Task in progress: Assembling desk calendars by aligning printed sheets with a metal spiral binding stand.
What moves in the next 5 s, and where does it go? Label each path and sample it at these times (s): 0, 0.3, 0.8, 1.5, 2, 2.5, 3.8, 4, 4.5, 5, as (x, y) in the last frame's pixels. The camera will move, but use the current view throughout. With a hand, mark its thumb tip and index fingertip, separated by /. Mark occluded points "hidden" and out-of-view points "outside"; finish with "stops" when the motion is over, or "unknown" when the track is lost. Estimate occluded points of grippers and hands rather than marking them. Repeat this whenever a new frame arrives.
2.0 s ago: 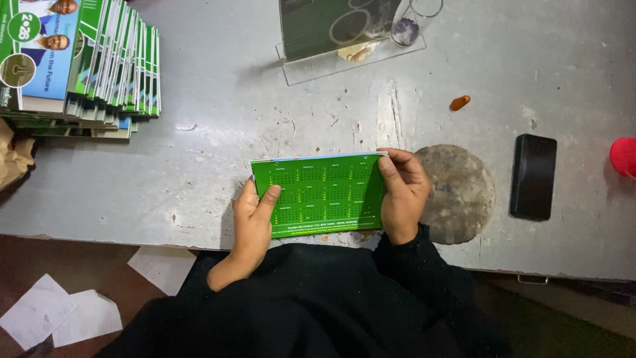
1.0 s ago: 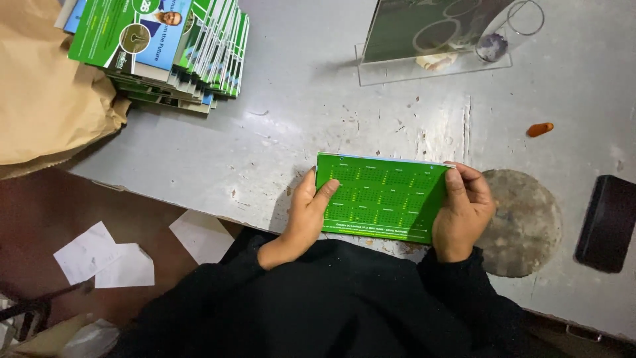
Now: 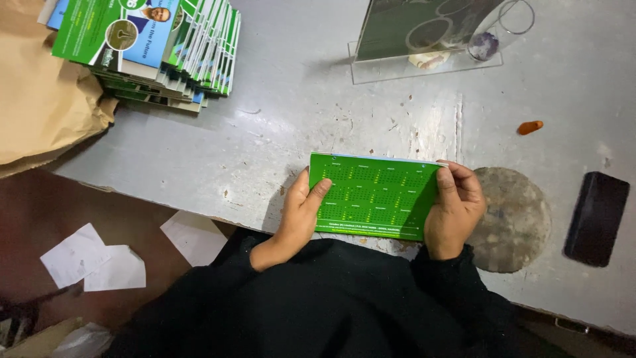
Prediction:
right hand: (444, 169)/(445, 165) (443, 169)/(445, 162) (433, 181)/(453, 156) (435, 182)/(447, 176) (433, 177)/(446, 187) (433, 173)/(445, 188) (429, 175)/(447, 160) (433, 174)/(441, 165) (434, 174)/(440, 167) (436, 175)/(445, 169)

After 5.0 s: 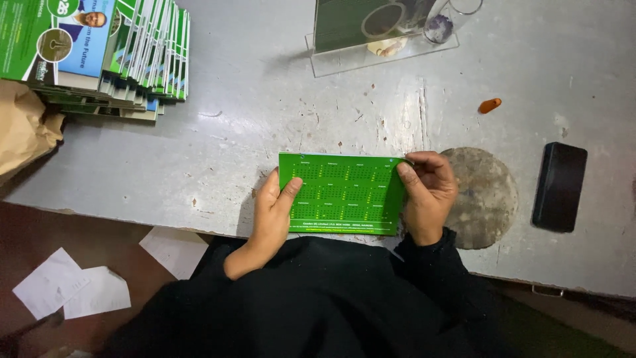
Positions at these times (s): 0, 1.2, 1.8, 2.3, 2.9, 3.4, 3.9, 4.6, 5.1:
green 2026 year-calendar sheet: (339, 194) (345, 195) (343, 196) (343, 199) (347, 195) (351, 182) (345, 179) stops
left hand: (292, 181)/(295, 164) (295, 181)/(300, 164) (298, 178)/(300, 165) (292, 156)/(293, 148) (296, 149)/(297, 150) (303, 135)/(303, 138) stops
right hand: (402, 161)/(411, 154) (409, 160)/(421, 153) (400, 161)/(404, 155) (400, 164)/(403, 158) (404, 159)/(407, 152) (405, 147)/(407, 139) (396, 145)/(401, 137) (398, 149)/(392, 147) (362, 189)/(388, 152)

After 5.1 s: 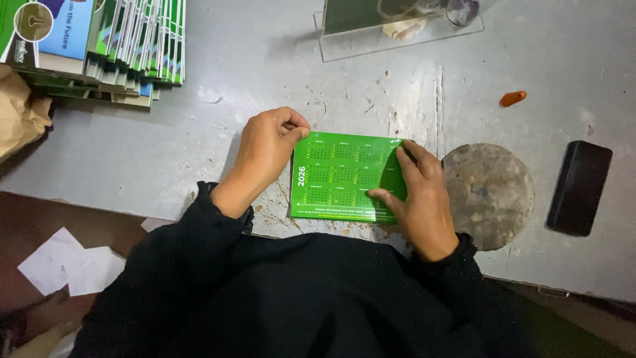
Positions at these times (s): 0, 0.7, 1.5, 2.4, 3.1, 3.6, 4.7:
left hand: (303, 132)/(305, 131) (303, 130)/(306, 133) (306, 191)/(316, 161) (293, 214)/(314, 163) stops
right hand: (369, 189)/(398, 150) (366, 225)/(400, 146) (365, 223)/(400, 146) (391, 203)/(406, 146) (407, 175)/(414, 141) (407, 177)/(411, 139) (374, 205)/(402, 147)

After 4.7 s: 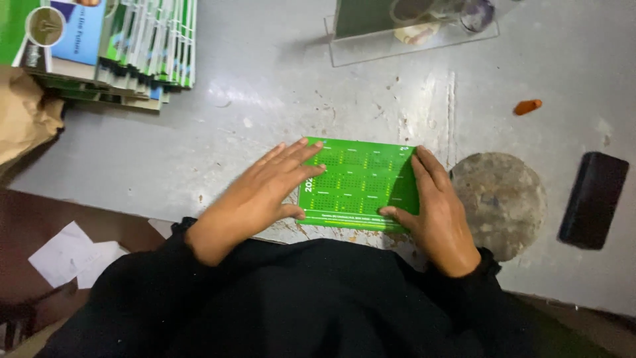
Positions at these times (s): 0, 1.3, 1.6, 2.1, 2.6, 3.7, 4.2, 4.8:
green 2026 year-calendar sheet: (358, 184) (362, 187) (360, 186) (360, 186) (362, 190) (425, 133) (367, 129) (363, 165)
set of calendar pages with green and blue portrait cover: hidden hidden hidden hidden hidden (419, 123) (365, 122) (366, 155)
left hand: (302, 219)/(324, 166) (323, 186)/(330, 154) (307, 170)/(321, 129) (313, 175)/(315, 140) (320, 177)/(319, 147) (321, 207)/(277, 160) (294, 152)/(294, 138) (288, 158)/(294, 160)
right hand: (384, 211)/(415, 154) (383, 215)/(407, 152) (382, 214)/(407, 153) (383, 215)/(407, 154) (387, 218)/(412, 157) (453, 154)/(458, 150) (382, 170)/(391, 165) (389, 184)/(405, 168)

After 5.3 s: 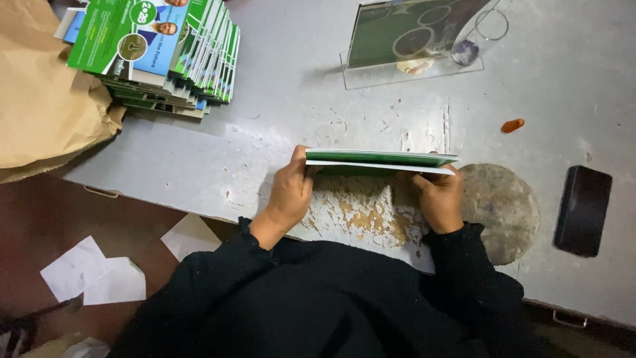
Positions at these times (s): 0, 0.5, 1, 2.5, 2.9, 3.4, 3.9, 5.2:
green 2026 year-calendar sheet: (378, 168) (382, 172) (381, 179) (373, 157) (371, 158) (370, 160) (373, 162) (499, 196)
set of calendar pages with green and blue portrait cover: (380, 157) (385, 162) (383, 170) (373, 155) (371, 156) (370, 157) (373, 159) (499, 195)
left hand: (311, 166)/(315, 166) (313, 165)/(318, 166) (312, 168)/(319, 168) (323, 165)/(323, 161) (321, 166)/(322, 162) (320, 169)/(321, 164) (325, 169)/(325, 164) (451, 192)/(444, 172)
right hand: (404, 176)/(410, 163) (413, 178)/(419, 167) (409, 180)/(416, 177) (400, 183)/(417, 160) (398, 182)/(416, 160) (398, 184)/(416, 162) (402, 188)/(421, 166) (515, 231)/(546, 220)

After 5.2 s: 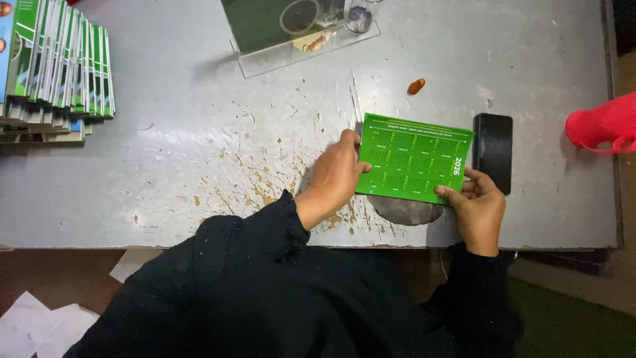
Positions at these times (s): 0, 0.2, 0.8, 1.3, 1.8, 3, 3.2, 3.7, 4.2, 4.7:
green 2026 year-calendar sheet: (413, 159) (411, 160) (410, 162) (401, 163) (339, 170) (353, 132) (399, 83) (409, 95) (372, 68) (323, 32)
set of calendar pages with green and blue portrait cover: (413, 158) (411, 159) (409, 161) (401, 160) (340, 167) (301, 182) (274, 167) (252, 169) (274, 176) (272, 172)
left hand: (366, 165)/(357, 147) (366, 168)/(357, 147) (366, 169)/(353, 150) (354, 173)/(347, 165) (295, 182)/(283, 167) (270, 181)/(261, 159) (235, 155)/(235, 128) (263, 114)/(280, 106) (288, 113)/(299, 112) (240, 16)/(234, 6)
right hand: (435, 188)/(461, 171) (435, 189)/(461, 172) (435, 190)/(466, 172) (426, 189)/(459, 169) (365, 157)/(373, 125) (390, 134)/(394, 128) (413, 121)/(418, 112) (397, 134)/(406, 120) (362, 114)/(371, 94) (317, 94)/(327, 80)

